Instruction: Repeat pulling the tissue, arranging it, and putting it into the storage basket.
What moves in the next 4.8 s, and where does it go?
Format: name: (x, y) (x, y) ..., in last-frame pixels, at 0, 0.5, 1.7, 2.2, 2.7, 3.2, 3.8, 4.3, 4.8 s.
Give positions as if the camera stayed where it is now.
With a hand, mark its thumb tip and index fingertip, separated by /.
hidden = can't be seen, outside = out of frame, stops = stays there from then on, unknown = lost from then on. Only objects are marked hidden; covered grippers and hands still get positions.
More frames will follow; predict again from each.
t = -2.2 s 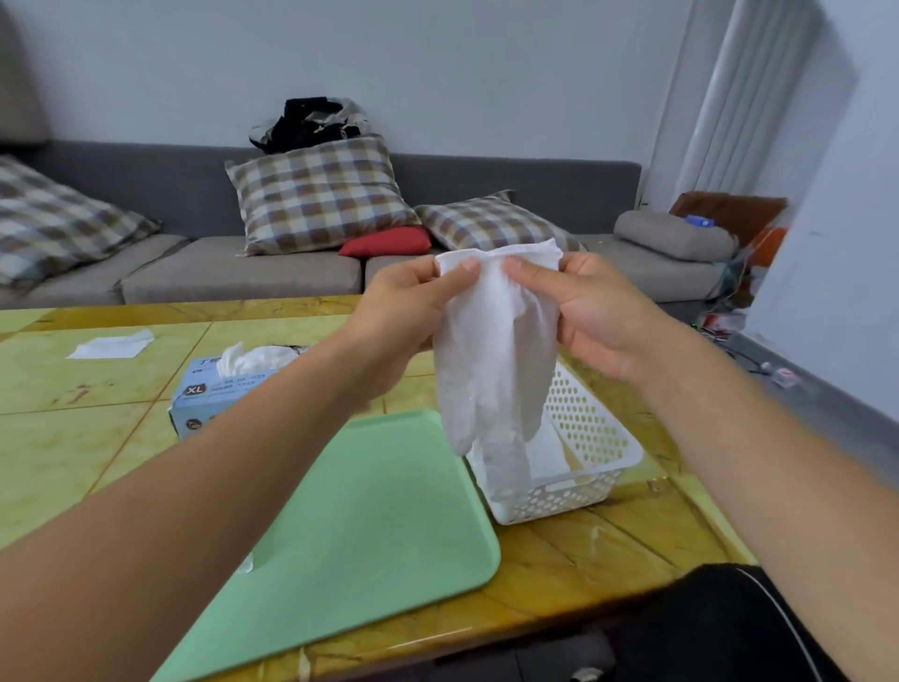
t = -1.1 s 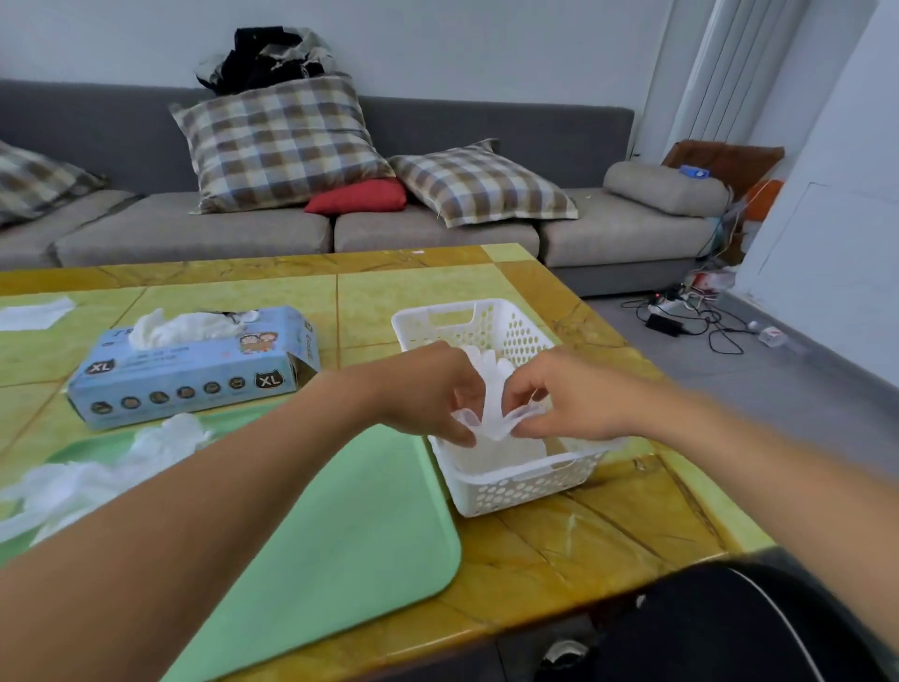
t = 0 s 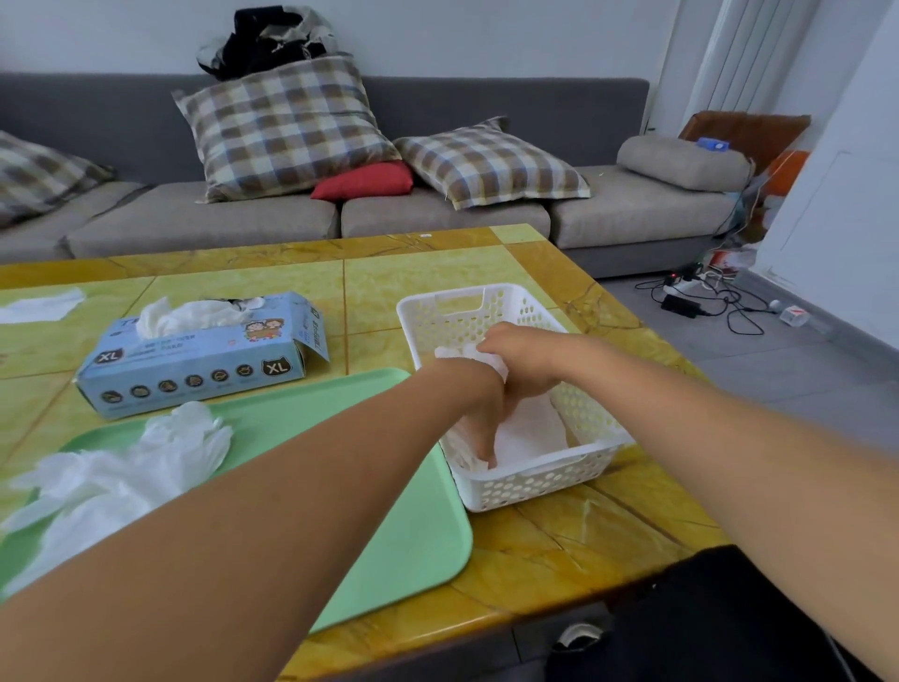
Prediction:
white disposable glove: (517, 422) (343, 420) stops
white disposable glove: (119, 485) (119, 485) (67, 535) (83, 513) (126, 548) (201, 447) (168, 422) (241, 484) (270, 424)
white disposable glove: hidden hidden hidden hidden (119, 483) outside stops
left hand: (501, 453)/(477, 408) (356, 351)/(356, 336) (96, 553)/(87, 473) (137, 551)/(150, 486) (90, 517)/(104, 485) (222, 368)/(213, 369) (230, 376)/(243, 350) (220, 378)/(259, 390) (255, 434)/(277, 440)
right hand: (489, 423)/(494, 384) (398, 335)/(402, 315) (184, 445)/(172, 455) (123, 493)/(162, 494) (237, 505)/(246, 502) (287, 347)/(283, 335) (192, 343)/(194, 330) (272, 387)/(274, 388) (330, 445)/(331, 457)

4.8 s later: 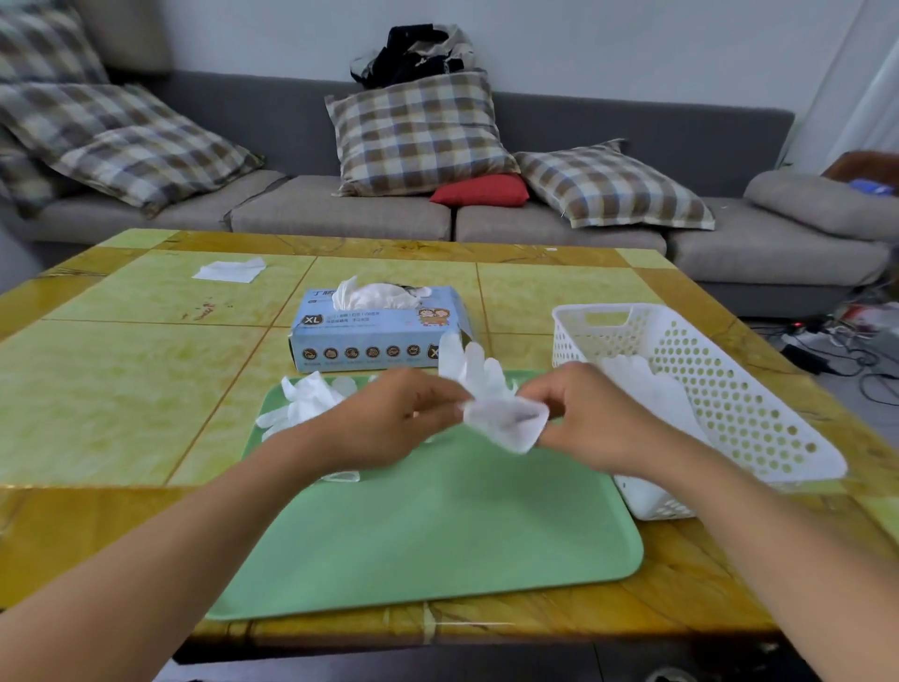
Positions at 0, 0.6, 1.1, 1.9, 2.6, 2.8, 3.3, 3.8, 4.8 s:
white disposable glove: (492, 401) (492, 506) stops
white disposable glove: (306, 405) (306, 405) (292, 444) (318, 389) (405, 408) (446, 435) (468, 420) (499, 273) (482, 478)
left hand: (463, 407)/(474, 416) (478, 523)/(472, 481) (303, 413)/(314, 390) (322, 462)/(322, 411) (423, 327)/(438, 348) (450, 330)/(480, 358) (462, 323)/(489, 345) (459, 269)/(488, 257) (446, 534)/(466, 525)
right hand: (520, 430)/(526, 441) (480, 501)/(471, 419) (335, 474)/(341, 423) (419, 350)/(389, 342) (498, 347)/(494, 336) (478, 353)/(463, 350) (508, 339)/(482, 337) (548, 269)/(537, 244) (519, 546)/(529, 528)

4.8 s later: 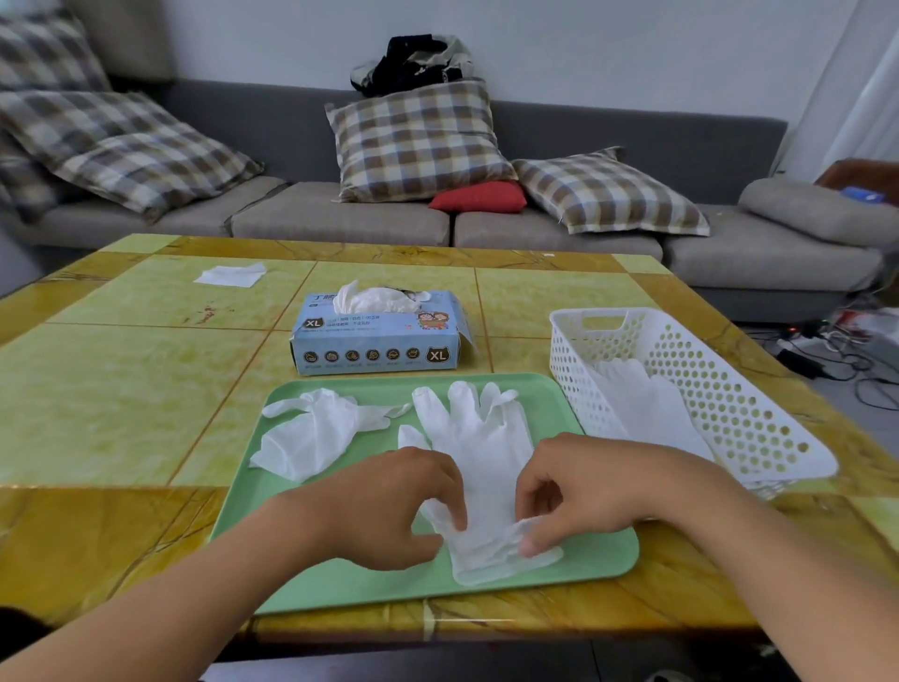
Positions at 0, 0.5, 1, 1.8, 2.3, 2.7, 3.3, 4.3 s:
white disposable glove: (487, 492) (487, 492) (488, 492) (514, 439) (686, 334) (806, 341) (702, 319) (681, 432)
white disposable glove: (482, 475) (491, 478) (484, 479) (525, 434) (723, 324) (831, 331) (710, 310) (682, 425)
left hand: (446, 533)/(466, 525) (487, 531)/(479, 482) (511, 530)/(479, 528) (496, 381)/(502, 411) (676, 218)/(682, 228) (790, 188)/(772, 208) (691, 318)/(671, 317) (660, 449)/(628, 429)
right hand: (518, 545)/(527, 528) (508, 431)/(510, 365) (514, 558)/(515, 521) (537, 379)/(518, 397) (691, 236)/(656, 242) (837, 211)/(783, 213) (709, 324)/(694, 304) (666, 483)/(615, 394)

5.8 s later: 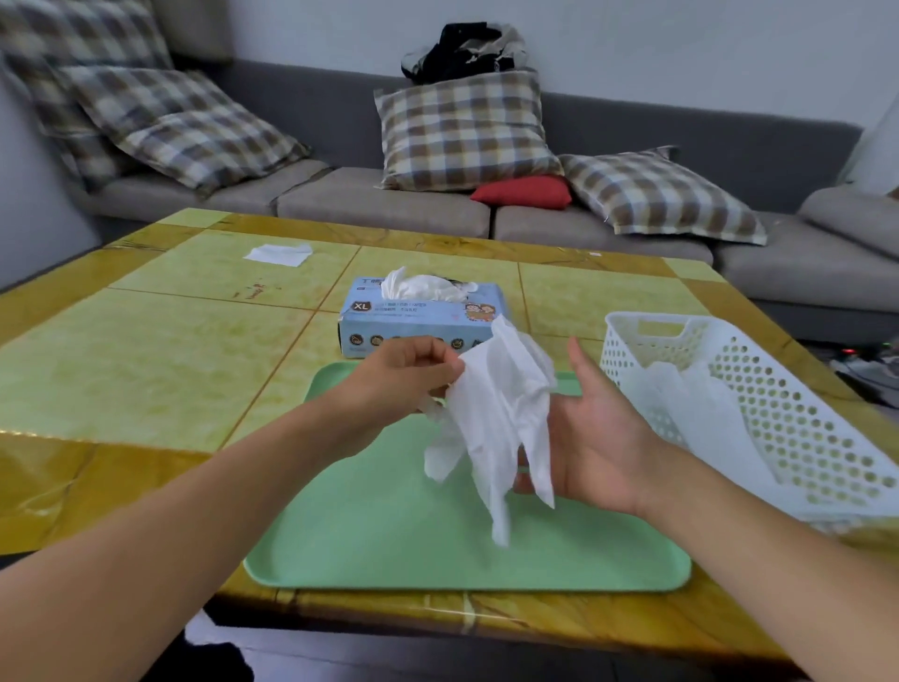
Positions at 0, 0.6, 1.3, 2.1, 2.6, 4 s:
white disposable glove: (499, 415) (521, 382) (506, 403) (474, 413) (482, 406) (477, 467)
bunch of white gloves: (424, 287) (424, 287) (424, 287) (424, 287) (424, 287) (398, 283)
left hand: (460, 371)/(461, 379) (508, 356)/(496, 346) (506, 363)/(513, 357) (480, 305)/(463, 353) (463, 424)/(474, 419) (388, 360)/(382, 299)
right hand: (554, 335)/(465, 387) (519, 358)/(501, 337) (527, 340)/(487, 355) (524, 341)/(508, 331) (514, 427)/(502, 419) (402, 291)/(429, 294)

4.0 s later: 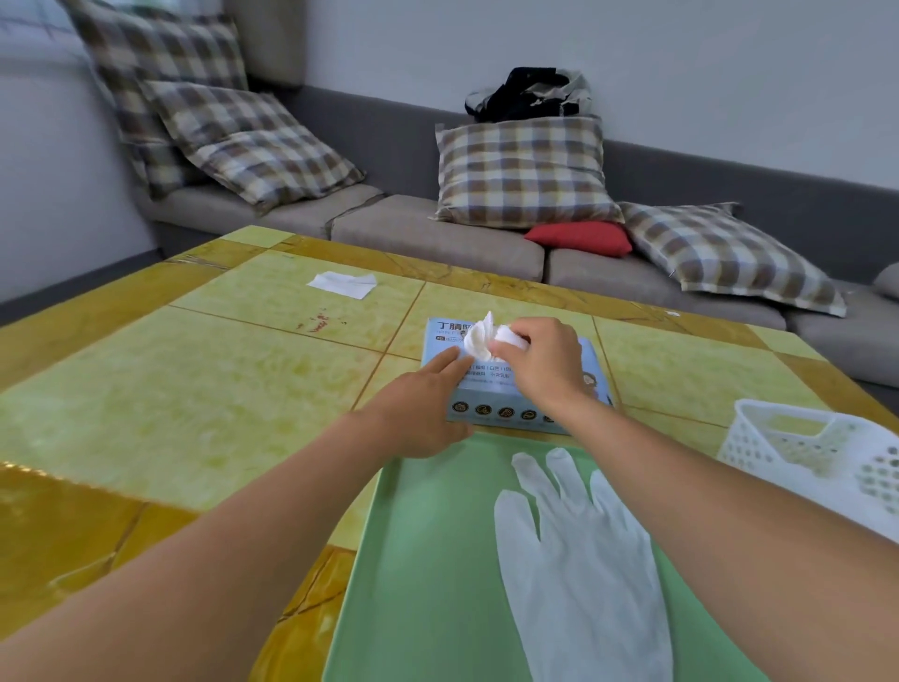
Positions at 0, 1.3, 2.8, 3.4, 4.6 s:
bunch of white gloves: (490, 337) (508, 330) (587, 336) (617, 332) (573, 301)
left hand: (472, 426)/(467, 352) (470, 434)/(470, 349) (550, 381)/(519, 322) (560, 412)/(528, 347) (473, 381)/(459, 367)
right hand: (489, 345)/(527, 355) (512, 326)/(524, 327) (609, 313)/(604, 309) (605, 341)/(617, 330) (573, 300)/(577, 288)

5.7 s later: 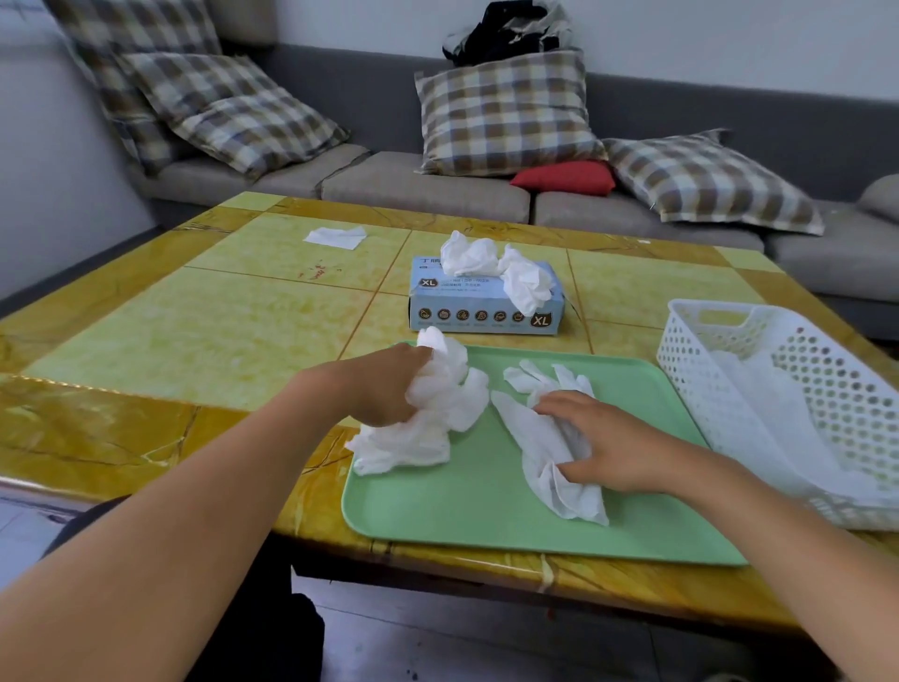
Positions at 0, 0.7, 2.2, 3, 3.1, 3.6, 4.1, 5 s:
white disposable glove: (552, 443) (563, 434) (607, 485) stops
bunch of white gloves: (426, 408) (414, 392) (409, 418) (413, 434) (416, 427) (428, 406) (464, 413) (464, 413)
white disposable glove: hidden hidden hidden (466, 419) (483, 417) (637, 383) (631, 315) (598, 405)
left hand: (418, 416)/(429, 363) (557, 474)/(541, 422) (440, 352)/(443, 339) (427, 430)/(446, 334) (428, 425)/(449, 338) (423, 405)/(442, 328) (629, 341)/(627, 295) (574, 311)/(600, 323)
right hand: (553, 472)/(528, 402) (588, 383)/(602, 388) (425, 448)/(430, 414) (508, 429)/(496, 459) (537, 416)/(515, 438) (704, 347)/(635, 323) (677, 312)/(621, 296) (635, 377)/(614, 328)

